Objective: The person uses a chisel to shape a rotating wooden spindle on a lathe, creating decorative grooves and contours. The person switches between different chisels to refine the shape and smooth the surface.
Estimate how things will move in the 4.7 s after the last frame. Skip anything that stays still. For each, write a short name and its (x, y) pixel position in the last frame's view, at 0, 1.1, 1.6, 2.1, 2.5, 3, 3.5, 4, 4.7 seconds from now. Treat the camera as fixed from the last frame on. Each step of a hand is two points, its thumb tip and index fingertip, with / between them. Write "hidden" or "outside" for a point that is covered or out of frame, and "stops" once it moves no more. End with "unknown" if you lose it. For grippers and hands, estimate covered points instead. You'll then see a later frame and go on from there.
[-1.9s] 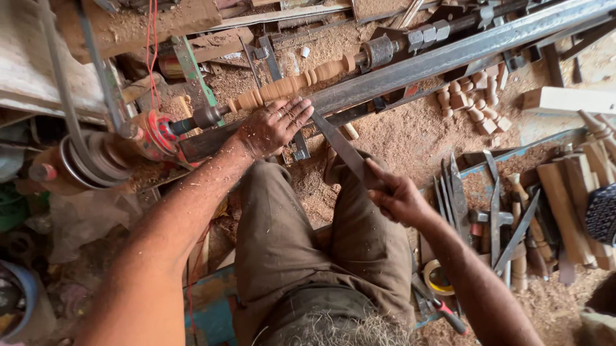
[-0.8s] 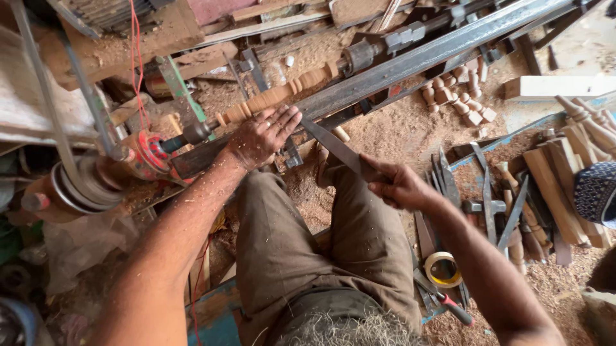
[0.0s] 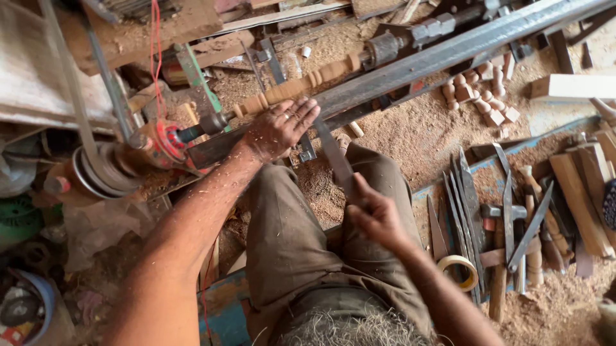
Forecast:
long flat steel chisel: (334, 156) (326, 174) (341, 178) (334, 165) (321, 170) (334, 168) (335, 162) (336, 159) (343, 151)
left hand: (302, 121)/(317, 107) (360, 206)/(369, 204) (298, 158)/(319, 139) (295, 130)/(317, 119) (290, 134)/(313, 123) (288, 133)/(324, 124) (295, 131)/(326, 116) (296, 130)/(326, 115) (294, 126)/(325, 112)
right hand: (351, 210)/(358, 174) (363, 254)/(370, 220) (369, 222)/(370, 190) (350, 211)/(357, 180) (326, 223)/(337, 193) (343, 220)/(354, 191) (342, 212)/(353, 185) (345, 208)/(355, 181) (363, 200)/(368, 169)

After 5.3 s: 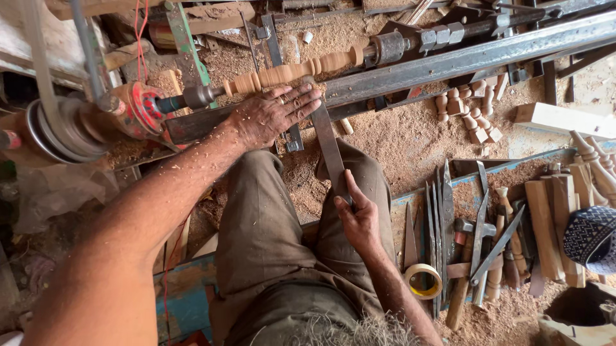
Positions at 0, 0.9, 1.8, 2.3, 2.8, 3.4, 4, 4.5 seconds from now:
long flat steel chisel: (329, 146) (329, 136) (327, 141) (332, 142) (329, 144) (323, 145) (325, 142) (312, 151)
left hand: (285, 112)/(318, 101) (281, 105)/(317, 94) (279, 122)/(314, 97) (289, 113)/(312, 104) (286, 112)/(313, 101) (284, 107)/(307, 98) (285, 112)/(301, 103) (280, 118)/(299, 106)
right hand: (337, 199)/(349, 173) (342, 194)/(353, 166) (336, 199)/(347, 171) (357, 196)/(360, 166) (346, 201)/(353, 172) (337, 203)/(345, 173) (351, 196)/(354, 166) (325, 210)/(335, 179)

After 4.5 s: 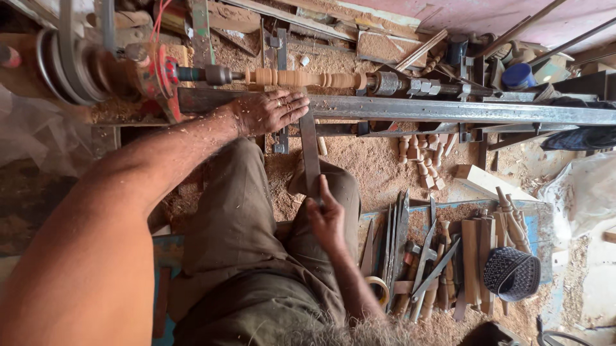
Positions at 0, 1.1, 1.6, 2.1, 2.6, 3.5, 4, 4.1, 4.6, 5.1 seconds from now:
long flat steel chisel: (310, 148) (294, 153) (304, 150) (301, 151) (286, 150) (293, 153) (283, 153) (287, 154) (341, 156) (342, 143)
left hand: (289, 114)/(309, 107) (279, 115)/(299, 108) (275, 112)/(293, 109) (273, 112)/(295, 106) (270, 108)/(296, 103) (268, 109)/(283, 104) (268, 112)/(280, 105) (267, 113)/(279, 105) (307, 136)/(332, 116) (318, 105)/(340, 107)
right hand: (309, 201)/(322, 177) (281, 202)/(299, 179) (311, 198)/(322, 171) (303, 200)/(313, 175) (275, 199)/(293, 178) (298, 200)/(308, 174) (281, 202)/(295, 178) (290, 201)/(302, 175) (342, 204)/(355, 182) (340, 194)/(353, 171)

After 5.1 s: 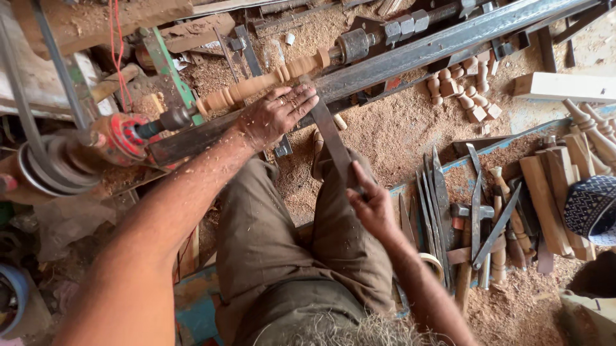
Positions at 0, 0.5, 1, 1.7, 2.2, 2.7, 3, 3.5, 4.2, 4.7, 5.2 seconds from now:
long flat steel chisel: (332, 138) (319, 141) (342, 131) (336, 134) (352, 130) (347, 129) (335, 137) (317, 141) (344, 129) (320, 140) (317, 147)
left hand: (291, 107)/(315, 100) (290, 104)/(317, 96) (290, 103)/(320, 93) (292, 103)/(319, 93) (289, 103)/(320, 93) (292, 102)/(317, 91) (293, 104)/(316, 90) (288, 104)/(314, 88) (285, 105)/(308, 88) (286, 104)/(309, 87) (292, 115)/(318, 94)
right hand: (348, 194)/(356, 163) (318, 197)/(332, 169) (366, 184)/(368, 155) (354, 189)/(359, 160) (380, 173)/(378, 144) (374, 176)/(372, 147) (349, 189)/(356, 159) (317, 195)/(330, 168) (374, 174)/(369, 145) (328, 193)/(338, 164) (312, 201)/(331, 171)

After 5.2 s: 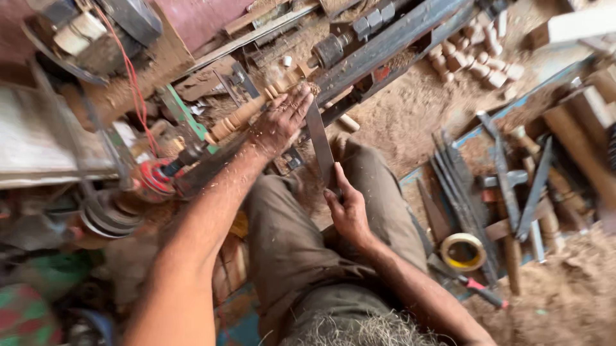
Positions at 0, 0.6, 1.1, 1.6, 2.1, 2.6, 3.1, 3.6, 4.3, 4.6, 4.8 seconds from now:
long flat steel chisel: (321, 144) (351, 123) (367, 102) (363, 108) (342, 128) (355, 113) (361, 98) (353, 113) (339, 127) (332, 130) (327, 133)
left hand: (294, 122)/(310, 97) (304, 104)/(321, 84) (306, 103)/(323, 86) (307, 102)/(323, 85) (306, 104)/(323, 87) (307, 97)/(321, 83) (307, 97)/(318, 85) (308, 99)/(318, 82) (303, 102)/(319, 83) stops
right hand: (327, 195)/(339, 164) (378, 168)/(380, 139) (414, 129)/(401, 102) (406, 142)/(398, 117) (358, 179)/(362, 149) (388, 156)/(387, 127) (410, 127)/(395, 102) (390, 155)/(385, 129) (356, 177)/(362, 148) (341, 181)/(351, 151) (329, 184)/(341, 155)

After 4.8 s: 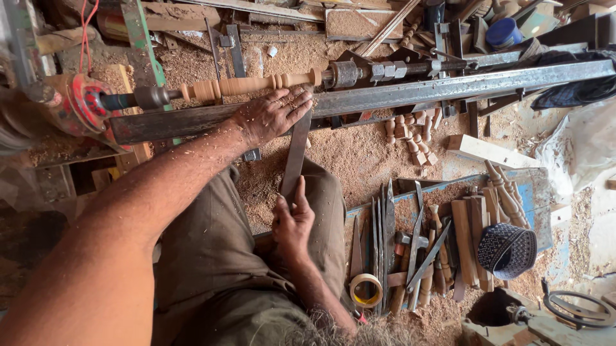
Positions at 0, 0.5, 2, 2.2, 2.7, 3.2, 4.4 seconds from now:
long flat steel chisel: (296, 151) (315, 145) (309, 172) (305, 216) (303, 241) (204, 204) (181, 197)
left hand: (285, 109)/(309, 101) (285, 109)/(307, 101) (290, 142)/(313, 149) (285, 223)/(288, 195) (226, 249)/(213, 211) (169, 176)/(178, 156) (146, 151)/(177, 137)
right hand: (279, 200)/(300, 176) (323, 197)/(330, 170) (309, 229)/(316, 203) (305, 290)/(318, 250) (294, 303)/(313, 272) (221, 250)/(233, 216) (173, 252)/(199, 219)

